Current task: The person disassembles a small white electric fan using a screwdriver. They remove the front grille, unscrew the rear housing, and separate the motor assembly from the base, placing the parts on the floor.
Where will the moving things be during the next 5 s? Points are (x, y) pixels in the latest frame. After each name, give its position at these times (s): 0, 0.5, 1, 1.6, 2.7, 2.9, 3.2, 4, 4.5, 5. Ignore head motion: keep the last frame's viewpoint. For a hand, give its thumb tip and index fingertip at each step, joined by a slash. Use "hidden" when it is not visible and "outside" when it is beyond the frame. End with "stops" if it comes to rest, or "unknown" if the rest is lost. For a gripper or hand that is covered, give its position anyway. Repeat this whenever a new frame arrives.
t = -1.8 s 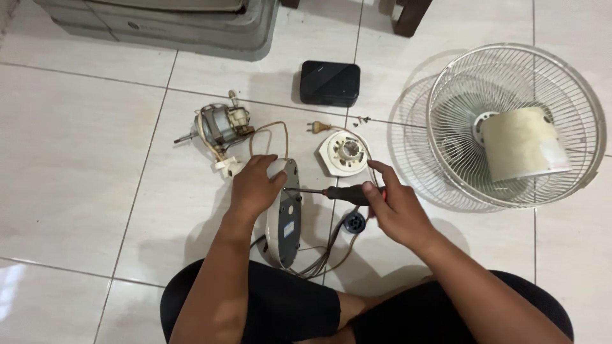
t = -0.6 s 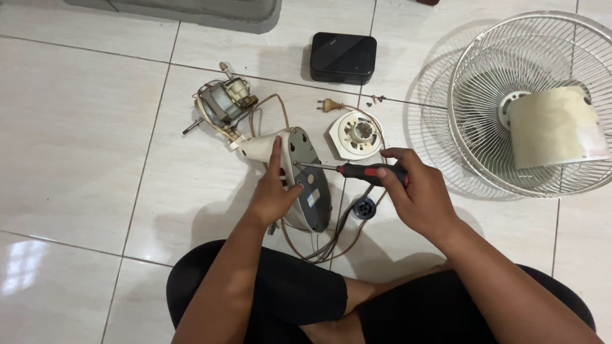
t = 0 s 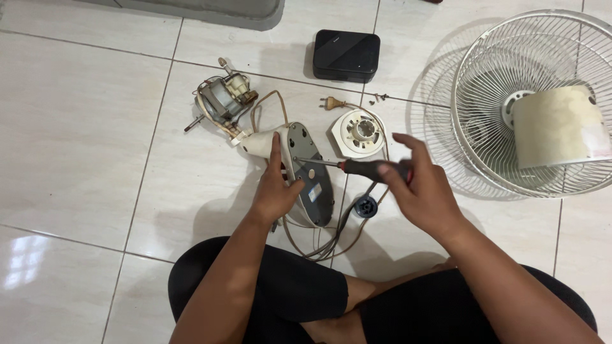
black and red screwdriver: (354, 167) (353, 163) (352, 163) (373, 161) (398, 193) (398, 193) (398, 193) (390, 186) (351, 146) (322, 146)
white fan base with dark underside: (303, 175) (302, 176) (302, 176) (301, 176) (295, 184) (297, 182) (299, 179) (297, 177) (298, 183) (293, 194)
grey metal mounting plate: (302, 142) (302, 143) (301, 143) (299, 144) (297, 150) (297, 149) (298, 147) (294, 146) (295, 149) (296, 162)
metal fan motor: (226, 97) (226, 97) (226, 97) (226, 97) (226, 97) (226, 97) (226, 97) (226, 97) (226, 97) (237, 93)
left hand: (301, 184)/(272, 133) (301, 183)/(272, 133) (301, 183)/(272, 133) (299, 183)/(267, 132) (295, 189)/(262, 138) (295, 188)/(262, 139) (295, 186)/(262, 138) (291, 184)/(259, 136) (293, 187)/(259, 139) (286, 129)/(280, 123)
right hand: (378, 168)/(391, 135) (378, 163)/(388, 134) (378, 169)/(391, 125) (401, 179)/(395, 153) (351, 184)/(354, 176) (349, 173)/(351, 172) (360, 151)/(362, 148) (402, 197)/(408, 178) (357, 156)/(346, 151) (325, 159)/(313, 158)

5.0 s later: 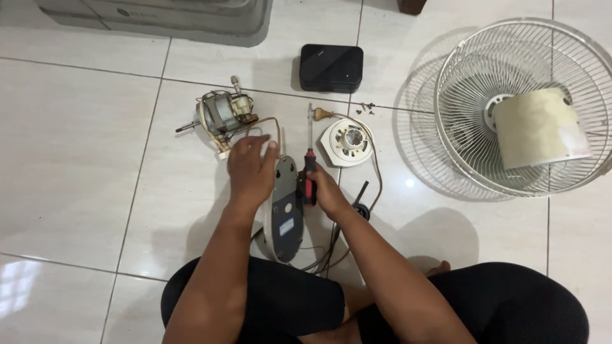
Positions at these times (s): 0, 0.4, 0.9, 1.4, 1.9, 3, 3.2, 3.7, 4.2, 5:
black and red screwdriver: (310, 161) (313, 153) (336, 183) (332, 184) (328, 178) (328, 170) stops
left hand: (274, 146)/(267, 140) (258, 144)/(279, 157) (298, 181)/(283, 160) (300, 178)/(285, 161) (299, 178)/(285, 162) (300, 180)/(283, 161) (299, 180)/(282, 161) (300, 183)/(282, 162) stops
right hand: (313, 173)/(302, 172) (316, 170)/(320, 172) (347, 201)/(350, 186) (342, 198)/(346, 185) (339, 195)/(338, 174) (347, 175)/(354, 151) (348, 172)/(363, 136) (355, 170)/(358, 147) (348, 175)/(364, 135) (351, 174)/(370, 133)

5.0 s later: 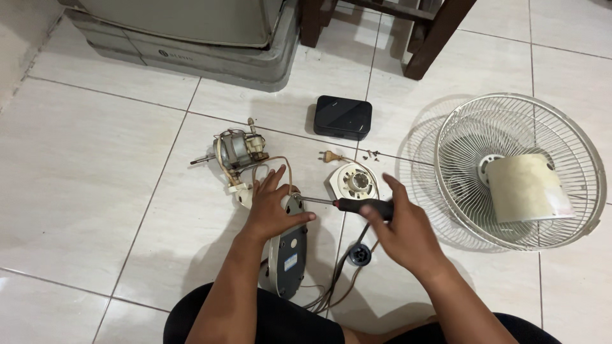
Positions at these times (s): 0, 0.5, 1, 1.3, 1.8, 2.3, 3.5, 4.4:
black and red screwdriver: (347, 204) (344, 206) (347, 205) (363, 205) (370, 222) (368, 228) (368, 228) (367, 213)
small metal screw: (299, 198) (298, 196) (299, 196) hidden hidden hidden (385, 167) hidden
left hand: (313, 221)/(295, 197) (312, 220)/(295, 195) (313, 218)/(294, 195) (310, 217)/(293, 196) (299, 215)/(294, 194) (299, 213)/(294, 193) (301, 216)/(295, 196) (289, 188)/(294, 190)
right hand: (364, 213)/(382, 178) (361, 218)/(375, 177) (368, 224)/(366, 190) (388, 224)/(385, 203) (385, 235)/(388, 221) (294, 197)/(300, 202) (382, 166)/(387, 163) (390, 237)/(393, 215)

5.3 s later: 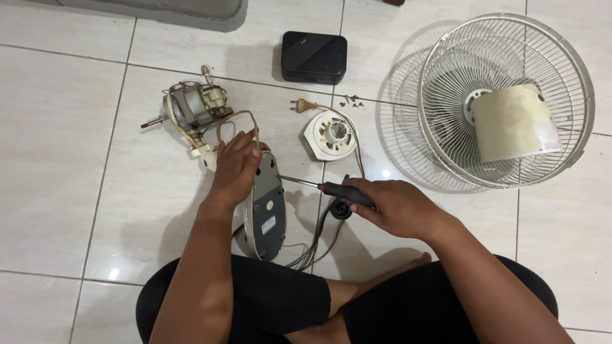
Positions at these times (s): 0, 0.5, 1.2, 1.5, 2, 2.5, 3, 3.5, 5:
right hand: (353, 210)/(345, 180) (354, 209)/(346, 179) (350, 188)/(347, 198) (348, 216)/(343, 188) (347, 187)/(347, 207) (354, 182)/(354, 172) (343, 198)/(346, 159) (343, 190)/(351, 154) (339, 202)/(339, 166)

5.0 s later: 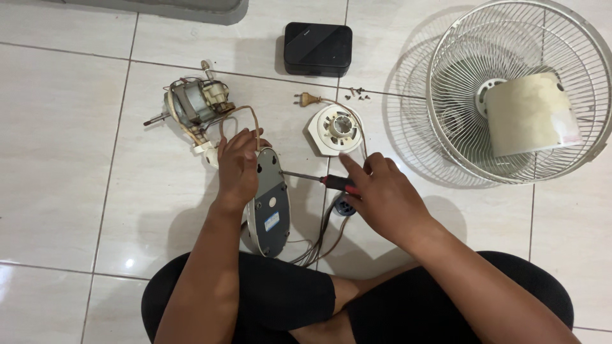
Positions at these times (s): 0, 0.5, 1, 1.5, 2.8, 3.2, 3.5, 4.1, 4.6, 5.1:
black and red screwdriver: (332, 182) (333, 182) (333, 180) (367, 175) (375, 176) stops
grey metal mounting plate: (269, 169) (269, 169) (269, 170) (269, 171) (275, 172) (274, 170) (272, 172) (270, 173) (320, 165) (301, 180)
small metal screw: (281, 172) (281, 172) (282, 172) (282, 175) (367, 103) hidden hidden hidden hidden hidden
right hand: (347, 199)/(346, 161) (354, 198)/(344, 162) (365, 188)/(358, 180) (376, 190)/(383, 174) (367, 105)/(373, 106) (287, 170)/(287, 160) (280, 178)/(280, 168) (266, 186)/(275, 177) (340, 146)/(310, 151) (308, 178)/(308, 165)

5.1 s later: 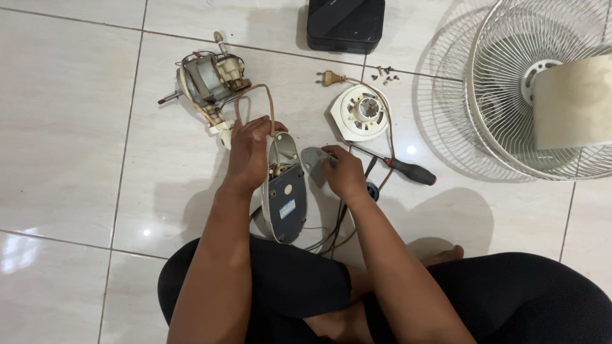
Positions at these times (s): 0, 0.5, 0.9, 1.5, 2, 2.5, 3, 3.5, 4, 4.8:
black and red screwdriver: (394, 163) (394, 163) (394, 163) (394, 163) (390, 160) (412, 167) (348, 197) (348, 198) (346, 196) (344, 192)
left hand: (259, 128)/(282, 132) (253, 137)/(273, 135) (208, 151)/(260, 132) (203, 148)/(260, 130) (220, 141)/(264, 127) (249, 125)/(276, 133) (246, 125)/(276, 135) (246, 127)/(277, 134) (247, 130)/(277, 132) (242, 129)/(276, 132)
right hand: (324, 162)/(325, 148) (289, 181)/(299, 147) (265, 215)/(301, 144) (269, 213)/(301, 140) (368, 154)/(384, 140) (424, 184)/(436, 176) (353, 209)/(365, 205) (354, 210)/(369, 209) (351, 210)/(355, 195) (360, 220)/(356, 192)

